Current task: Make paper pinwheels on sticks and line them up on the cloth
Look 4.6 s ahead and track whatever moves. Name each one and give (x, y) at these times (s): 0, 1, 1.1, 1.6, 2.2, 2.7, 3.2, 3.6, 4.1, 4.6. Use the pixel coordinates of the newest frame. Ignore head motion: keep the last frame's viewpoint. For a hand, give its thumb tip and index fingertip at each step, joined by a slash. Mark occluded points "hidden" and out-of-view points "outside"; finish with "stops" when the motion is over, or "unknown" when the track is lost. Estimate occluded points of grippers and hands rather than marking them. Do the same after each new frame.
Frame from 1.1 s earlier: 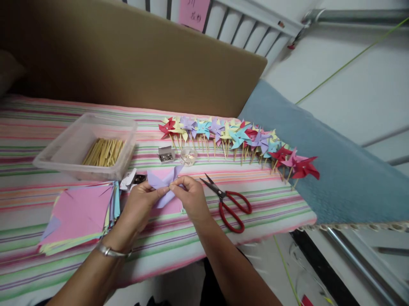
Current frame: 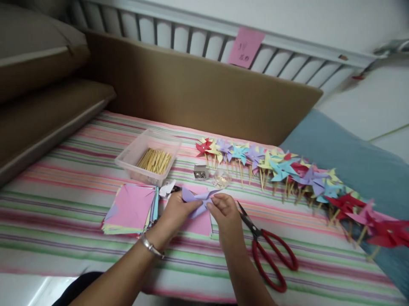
purple paper pinwheel: (201, 201) (185, 215) (170, 214) (151, 209) (180, 203) (207, 211) (210, 212) stops
wooden stick: hidden hidden hidden hidden (196, 164) (215, 193) (211, 197) (210, 198) stops
left hand: (204, 200)/(199, 201) (180, 215)/(184, 214) (165, 215)/(176, 207) (148, 226)/(152, 208) (178, 200)/(181, 203) (212, 212)/(210, 213) (207, 207)/(210, 207) (205, 206)/(210, 205) stops
right hand: (207, 203)/(214, 197) (156, 161)/(151, 163) (151, 163)/(145, 164) (142, 160)/(148, 166) (186, 170)/(194, 173) (214, 195)/(215, 199) (214, 198)/(211, 202) (212, 201)/(211, 202) (211, 204)/(212, 203) (211, 205)/(209, 203)

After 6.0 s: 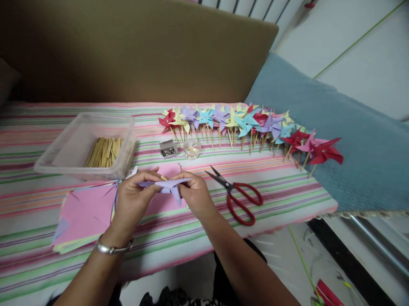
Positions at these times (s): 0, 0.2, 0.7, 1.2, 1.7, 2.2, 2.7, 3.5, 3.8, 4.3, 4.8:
purple paper pinwheel: (169, 185) (169, 185) (149, 169) (154, 162) (156, 159) (156, 157) (152, 159) (160, 165) (159, 165) (160, 162) (160, 170)
wooden stick: (165, 178) (165, 178) (165, 184) (171, 180) (174, 181) (171, 180) (166, 184) (180, 183) (179, 184) (181, 183) (186, 183)
left hand: (165, 182)/(163, 182) (165, 181)/(163, 181) (148, 169)/(141, 169) (143, 170)/(122, 143) (141, 169)/(142, 161) (152, 171)/(146, 165) (152, 171)/(152, 173) (154, 175)/(151, 172) (156, 175)/(153, 174) (151, 172)/(147, 159) (149, 176)/(149, 171)
right hand: (170, 183)/(170, 184) (170, 182)/(171, 184) (167, 188)/(168, 189) (171, 184)/(173, 186) (173, 182)/(175, 186) (171, 181)/(174, 185) (164, 188)/(168, 189) (180, 185)/(181, 188) (179, 186)/(180, 189) (180, 183)/(181, 186) (185, 184)/(186, 187)

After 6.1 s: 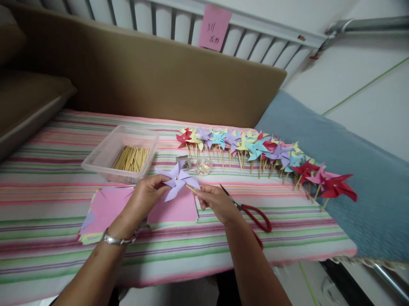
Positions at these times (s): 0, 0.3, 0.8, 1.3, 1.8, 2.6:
left hand: (172, 187)/(174, 184) (173, 185)/(174, 186) (172, 181)/(169, 173) (166, 179)/(169, 173) (175, 189)/(176, 192) (174, 191)/(171, 188)

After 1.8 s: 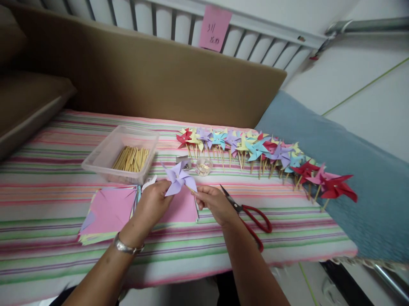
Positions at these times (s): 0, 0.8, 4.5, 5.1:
purple paper pinwheel: (178, 179) (178, 185) (319, 173) (313, 178)
wooden stick: (194, 194) (198, 192) (313, 193) (306, 191)
left hand: (175, 190)/(177, 192) (174, 191)/(171, 189) (213, 243)/(220, 234) (202, 221)/(212, 220)
right hand: (194, 192)/(196, 198) (199, 195)/(199, 198) (311, 199)/(311, 196) (192, 176)/(192, 174)

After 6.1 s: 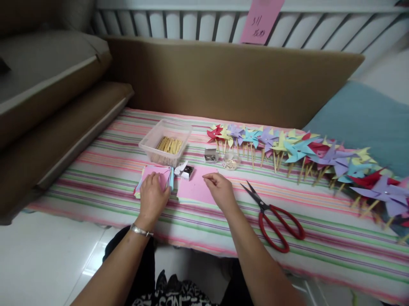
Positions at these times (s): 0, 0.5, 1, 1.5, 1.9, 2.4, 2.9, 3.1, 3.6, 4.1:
pink paper square: (157, 176) (157, 176) (158, 178) (158, 178) (158, 177) (156, 177) (200, 169) (222, 170) (210, 168) (212, 169)
left hand: (167, 187)/(160, 174) (165, 182)/(162, 175) (166, 183)/(160, 173) (166, 184)/(160, 173) (165, 183)/(161, 173) (160, 180)/(161, 173) (185, 169)/(184, 169) (209, 165)/(207, 165) (209, 170)/(207, 169) (208, 172)/(206, 171)
right hand: (206, 179)/(202, 179) (208, 181)/(203, 180) (208, 180)/(204, 180) (209, 180)/(205, 180) (209, 181)/(204, 181) (209, 181)/(205, 181) (217, 173)/(208, 174) (226, 168)/(217, 169) (213, 170)/(213, 172) (216, 174)/(216, 174)

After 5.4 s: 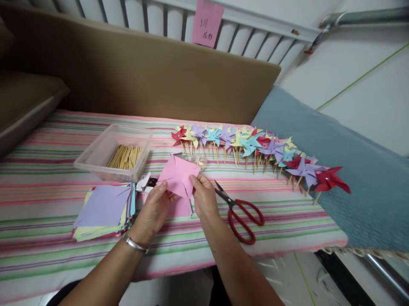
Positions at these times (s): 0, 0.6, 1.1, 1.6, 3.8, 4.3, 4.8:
pink paper square: (179, 176) (167, 180) (162, 178) (156, 174) (155, 183) stops
red-handled scissors: (235, 208) (235, 208) (235, 208) (231, 204) hidden hidden (182, 237)
left hand: (169, 179)/(174, 178) (171, 181)/(167, 173) (167, 179)/(161, 174) (160, 178)/(156, 177) (155, 184)/(157, 179) (153, 183)/(155, 179) (152, 183)/(154, 177)
right hand: (190, 176)/(190, 176) (176, 185)/(179, 182) (198, 179)/(197, 177) (235, 209)/(236, 202) unknown

